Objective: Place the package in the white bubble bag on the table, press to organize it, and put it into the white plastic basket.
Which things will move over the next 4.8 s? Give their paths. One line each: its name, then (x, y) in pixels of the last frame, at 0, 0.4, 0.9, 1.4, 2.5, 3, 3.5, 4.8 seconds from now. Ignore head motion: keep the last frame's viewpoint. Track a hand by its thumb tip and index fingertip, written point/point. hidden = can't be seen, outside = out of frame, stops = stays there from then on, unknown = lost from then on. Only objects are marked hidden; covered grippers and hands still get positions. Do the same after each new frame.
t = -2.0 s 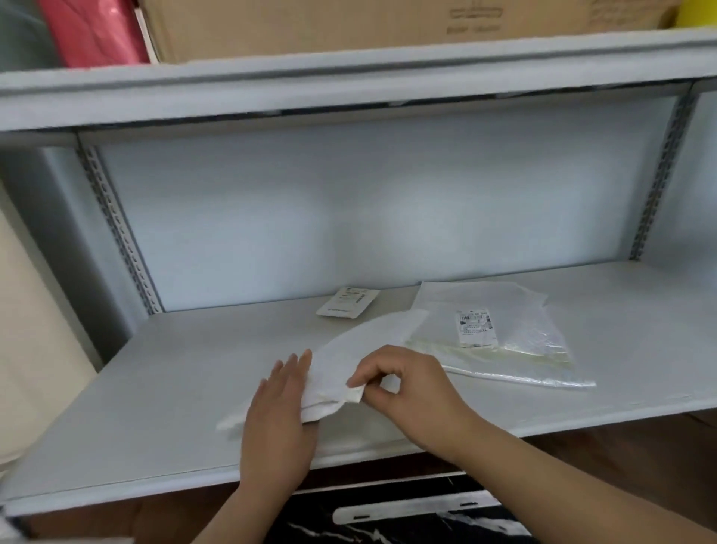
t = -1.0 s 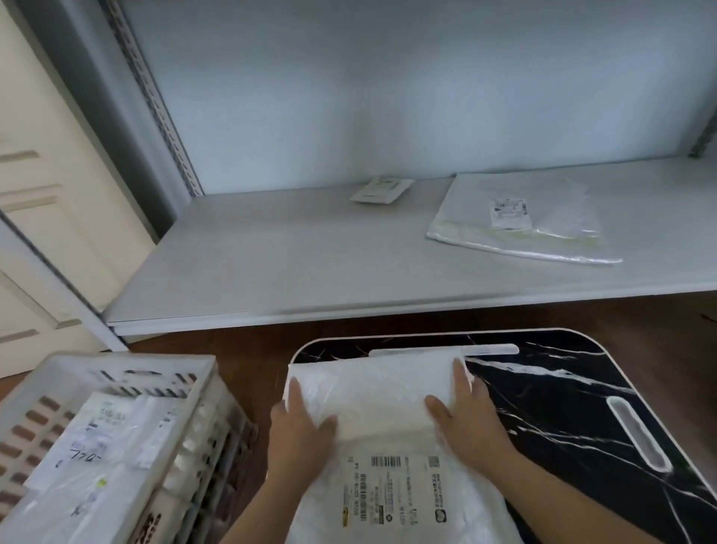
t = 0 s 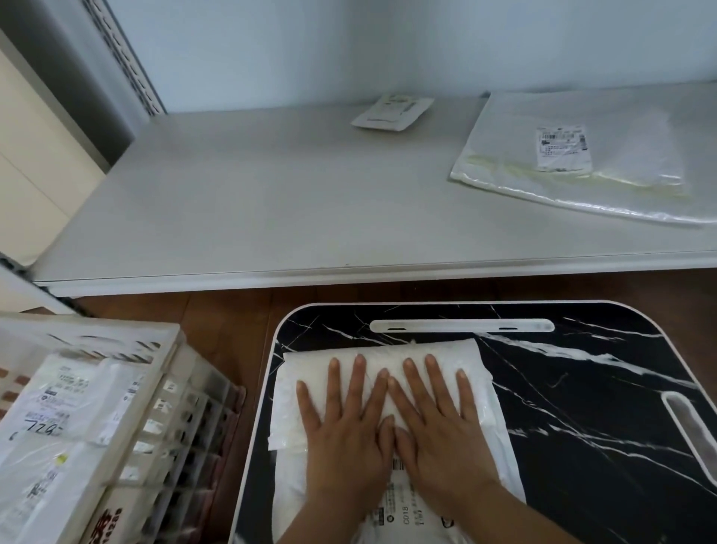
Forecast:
medium white bubble mailer: (388, 440) (387, 447) (389, 452) (388, 447) (388, 477) (394, 479) (364, 529) outside
left hand: (386, 420)/(380, 375) (385, 420)/(380, 379) (389, 412)/(382, 365) (378, 397)/(356, 356) outside/(390, 448) outside/(391, 448) (279, 440)/(268, 454) outside
right hand: (399, 415)/(396, 378) (399, 414)/(397, 382) (398, 410)/(398, 381) (385, 404)/(386, 356) outside/(393, 453) (411, 484)/(426, 401) (451, 383)/(463, 397) (27, 446)/(57, 403)

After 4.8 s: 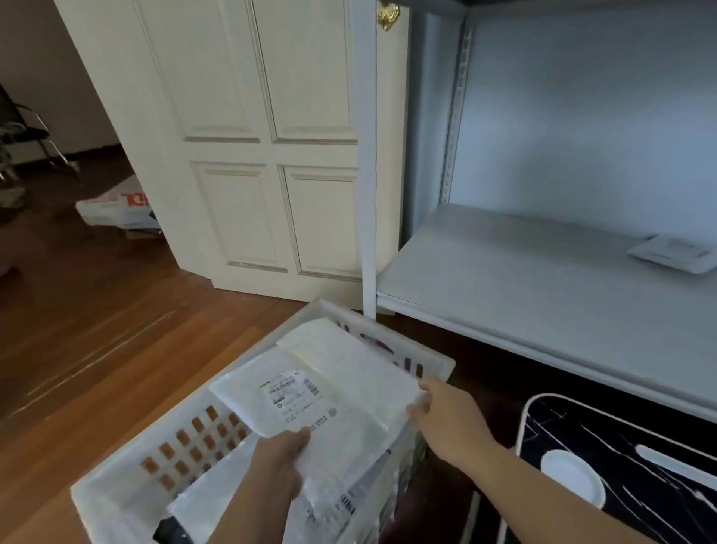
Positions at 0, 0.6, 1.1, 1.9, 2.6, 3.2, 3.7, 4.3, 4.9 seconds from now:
medium white bubble mailer: (319, 398) (334, 403) (329, 402) hidden hidden (372, 403) stops
left hand: (315, 437)/(307, 438) (358, 430)/(322, 394) (380, 460)/(376, 415) outside/(713, 351) outside (649, 462)/(616, 421) (591, 540)/(565, 500) outside outside/(709, 486)
right hand: (411, 399)/(416, 380) (391, 419)/(402, 388) (390, 421)/(396, 387) outside outside outside outside outside outside

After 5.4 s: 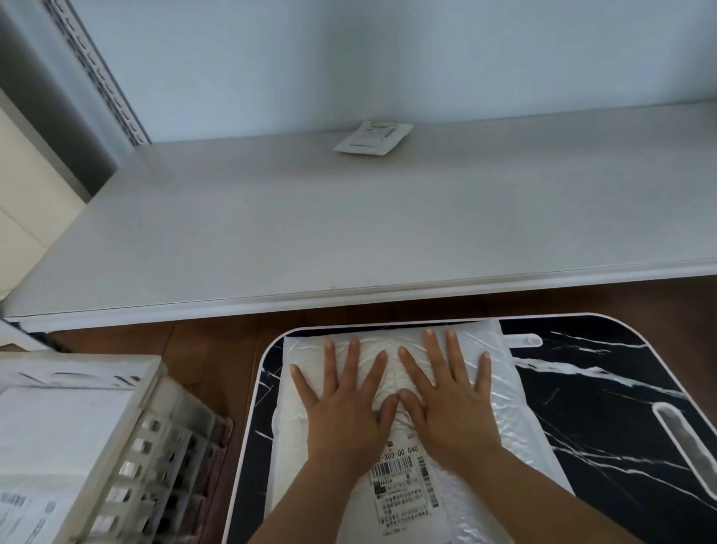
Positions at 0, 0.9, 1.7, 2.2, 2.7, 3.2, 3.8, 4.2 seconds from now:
large shiny white bubble mailer: (403, 449) (408, 451) (415, 465) (406, 431) (407, 430) (416, 447) (411, 444) (408, 443)
left hand: (395, 393)/(379, 359) (398, 395)/(383, 350) (415, 455)/(399, 397) (403, 417)/(387, 380) (404, 418)/(387, 384) (431, 535)/(405, 439) outside/(402, 451) (428, 520)/(407, 440)
right hand: (401, 389)/(405, 355) (405, 458)/(415, 408) (417, 473)/(424, 422) (409, 431)/(414, 386) (409, 441)/(414, 399) (401, 503)/(403, 423) outside/(440, 481) (408, 422)/(406, 382)

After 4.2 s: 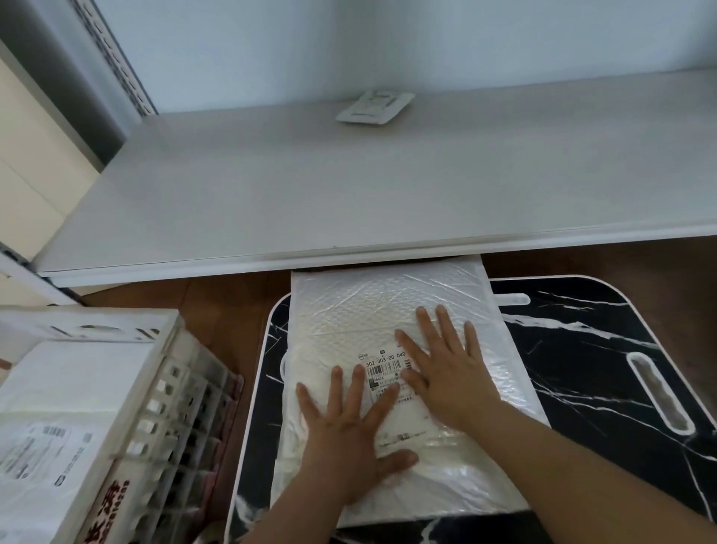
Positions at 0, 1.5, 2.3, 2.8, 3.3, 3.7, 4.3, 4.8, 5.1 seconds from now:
large shiny white bubble mailer: (400, 381) (397, 366) (409, 393) (394, 435) (186, 376) (38, 332) outside outside outside
left hand: (416, 443)/(400, 380) (376, 318)/(344, 284) (326, 377)/(286, 362) (279, 414)/(277, 403) outside/(3, 348) outside outside outside outside/(0, 530)
right hand: (400, 363)/(400, 332) (398, 326)/(428, 277) (469, 366)/(520, 350) (487, 395)/(487, 382) (292, 347)/(307, 317) (109, 299)/(161, 284) (72, 441)/(108, 378) outside (25, 534)/(63, 506)

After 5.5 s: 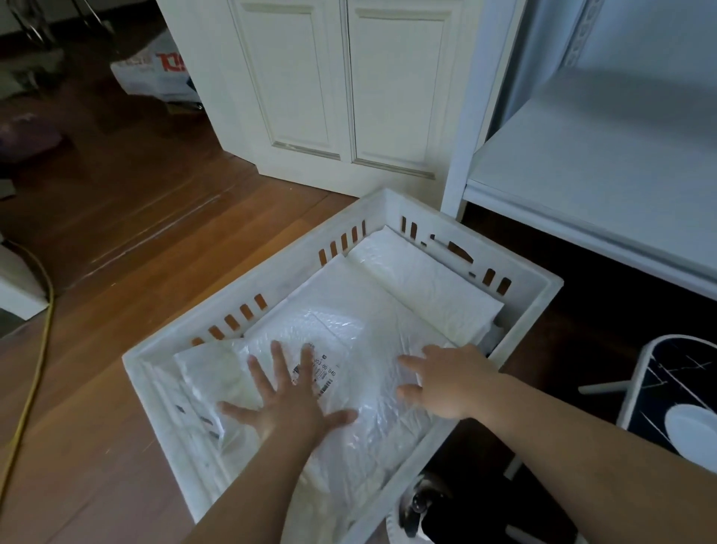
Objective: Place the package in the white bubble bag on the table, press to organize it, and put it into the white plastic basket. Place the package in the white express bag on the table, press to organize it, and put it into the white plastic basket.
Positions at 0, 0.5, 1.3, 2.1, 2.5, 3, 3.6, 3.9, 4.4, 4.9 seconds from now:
large shiny white bubble mailer: (325, 370) (328, 369) hidden hidden hidden hidden (324, 324) stops
left hand: (361, 412)/(302, 343) (380, 391)/(309, 333) outside outside outside outside outside outside outside outside
right hand: (394, 384)/(399, 355) (425, 368)/(438, 352) outside outside outside outside outside outside outside outside

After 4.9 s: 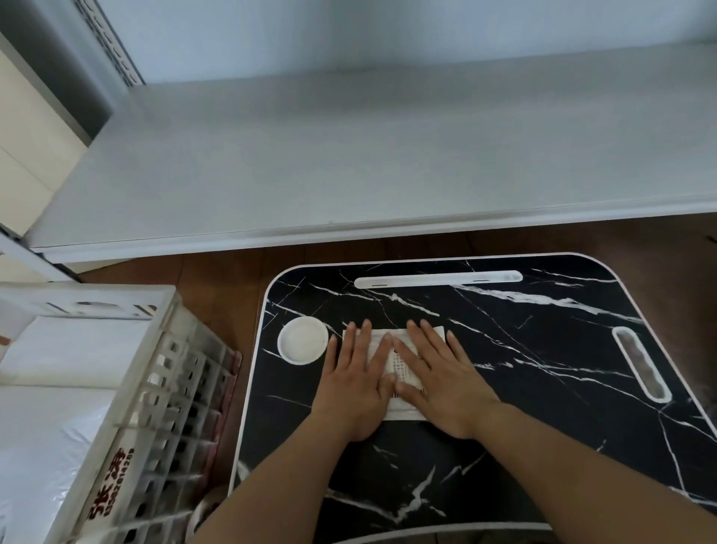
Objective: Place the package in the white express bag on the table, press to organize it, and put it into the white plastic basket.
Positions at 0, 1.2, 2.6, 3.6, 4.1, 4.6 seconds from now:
small white express bag: (398, 372) (160, 334) (111, 348) (108, 358) stops
left hand: (394, 370)/(388, 326) (116, 346)/(112, 325) (156, 377)/(144, 342) (96, 376)/(72, 388) (167, 372)/(156, 341) (171, 371)/(162, 342)
right hand: (397, 380)/(394, 330) (187, 303)/(190, 295) (131, 342)/(145, 331) (123, 343)/(137, 333) (114, 354)/(124, 332) (110, 352)/(119, 330)

